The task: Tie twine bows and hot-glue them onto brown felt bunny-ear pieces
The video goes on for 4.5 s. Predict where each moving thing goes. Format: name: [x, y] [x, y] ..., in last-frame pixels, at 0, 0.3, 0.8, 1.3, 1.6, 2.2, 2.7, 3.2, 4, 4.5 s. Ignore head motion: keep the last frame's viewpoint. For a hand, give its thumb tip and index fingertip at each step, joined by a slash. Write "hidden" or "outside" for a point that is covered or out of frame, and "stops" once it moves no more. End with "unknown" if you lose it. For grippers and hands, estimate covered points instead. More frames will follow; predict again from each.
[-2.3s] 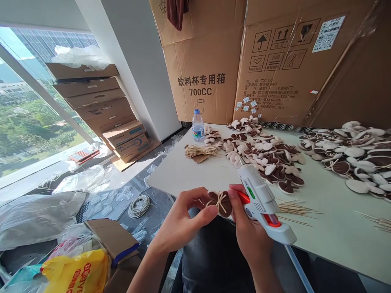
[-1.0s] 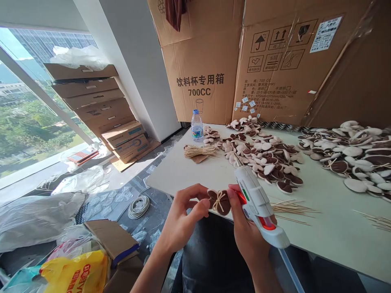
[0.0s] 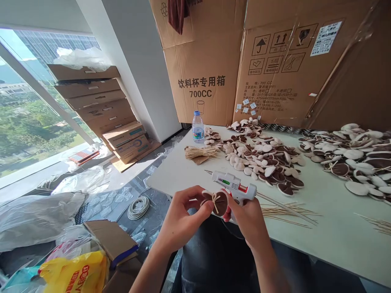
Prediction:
white hot glue gun: [235, 186] [221, 184] [210, 180] stops
brown felt bunny piece with twine bow: [216, 203] [210, 202] [207, 198] [209, 191] [214, 204] [226, 198] [233, 209] [243, 229] [250, 237] [252, 236]
left hand: [214, 202]/[217, 207] [208, 205]/[210, 209] [202, 200]/[203, 207] [206, 191]/[210, 197] [217, 195]/[217, 193] [201, 192]/[200, 202] [207, 197]/[211, 204] [224, 220]/[215, 218] [228, 232]/[215, 225] [228, 231]/[216, 225]
right hand: [220, 188]/[222, 197] [212, 189]/[215, 191] [206, 185]/[216, 185] [219, 192]/[219, 194] [221, 191]/[213, 187] [230, 191]/[226, 191] [240, 198]/[230, 199] [224, 215]/[224, 223] [223, 228]/[219, 229] [223, 226]/[223, 232]

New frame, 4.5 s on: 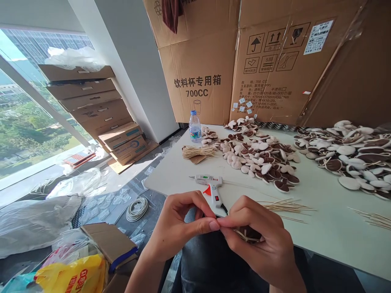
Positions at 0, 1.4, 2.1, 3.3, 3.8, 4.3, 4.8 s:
brown felt bunny piece with twine bow: [248, 234] [244, 222] [236, 227] [229, 196] [214, 199] [215, 202] [219, 204]
left hand: [225, 230]/[213, 224] [217, 209]/[216, 207] [208, 207]/[212, 208] [183, 204]/[181, 205] [207, 197]/[207, 202] [209, 198]/[210, 200] [213, 202]/[214, 201]
right hand: [221, 225]/[220, 230] [224, 208]/[222, 213] [222, 203]/[210, 202] [228, 192]/[227, 180] [215, 202]/[217, 191] [217, 199]/[212, 201] [217, 196]/[213, 204]

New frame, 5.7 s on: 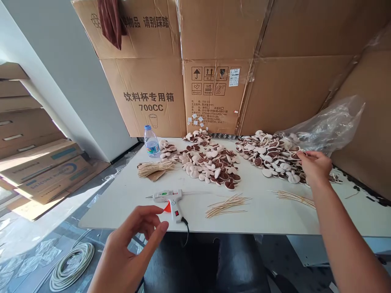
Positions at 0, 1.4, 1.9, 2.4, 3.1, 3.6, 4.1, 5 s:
twine strand: hidden hidden hidden hidden [177, 226] [158, 229] [164, 237] [158, 242]
left hand: [166, 223]/[159, 215] [206, 199]/[210, 198] [217, 197]/[218, 194] [208, 192]/[212, 195] [174, 227]/[172, 234] [131, 225]/[133, 227] [148, 246]/[152, 248] [163, 246]/[168, 241]

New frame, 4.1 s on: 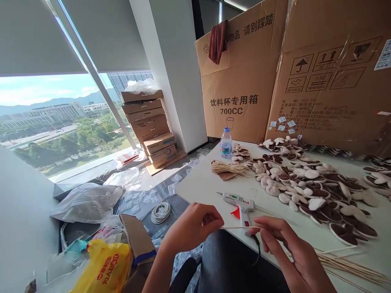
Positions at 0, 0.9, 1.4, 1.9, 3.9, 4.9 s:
twine strand: [238, 227] [238, 227] [237, 210] [247, 217] [273, 236] [269, 237]
left hand: [222, 225]/[224, 229] [252, 235]/[251, 233] [232, 205]/[240, 210] [238, 220]/[245, 230] [269, 244]/[268, 244] [266, 243]/[273, 243]
right hand: [264, 232]/[255, 224] [249, 234]/[243, 238] [250, 238]/[238, 237] [254, 224]/[248, 215] [270, 236]/[267, 242] [271, 238]/[271, 242]

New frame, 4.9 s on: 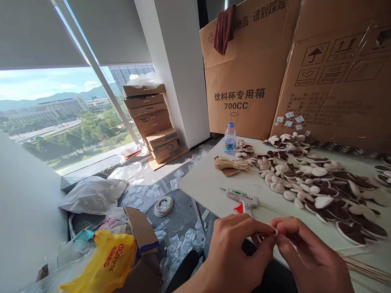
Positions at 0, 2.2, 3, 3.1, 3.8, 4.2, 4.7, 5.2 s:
twine strand: [274, 233] [271, 236] [263, 240] [262, 239] [258, 234] stops
left hand: [271, 240]/[279, 239] [265, 238]/[273, 238] [265, 251]/[262, 247] [264, 251]/[261, 247] [257, 243]/[255, 237] [256, 242]/[254, 237] [257, 243]/[252, 238] [254, 241]/[252, 236]

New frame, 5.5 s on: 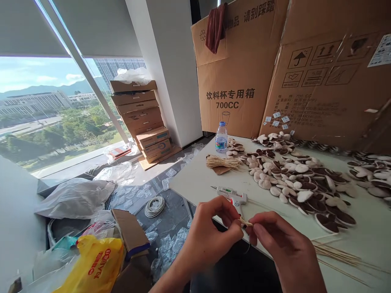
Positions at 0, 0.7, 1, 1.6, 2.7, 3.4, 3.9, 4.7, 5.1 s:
left hand: [239, 227]/[240, 225] [247, 217]/[244, 221] [245, 220]/[243, 224] [245, 223]/[244, 228] [237, 216]/[239, 222] [240, 215]/[248, 217] [239, 213]/[248, 216] [244, 213]/[241, 216] [243, 215]/[252, 215]
right hand: [253, 222]/[251, 225] [251, 219]/[250, 215] [252, 219]/[250, 220] [252, 222]/[256, 227] [248, 223]/[252, 231] [252, 220]/[253, 222] [251, 223]/[248, 223] [249, 229]/[249, 236] [255, 221]/[258, 225]

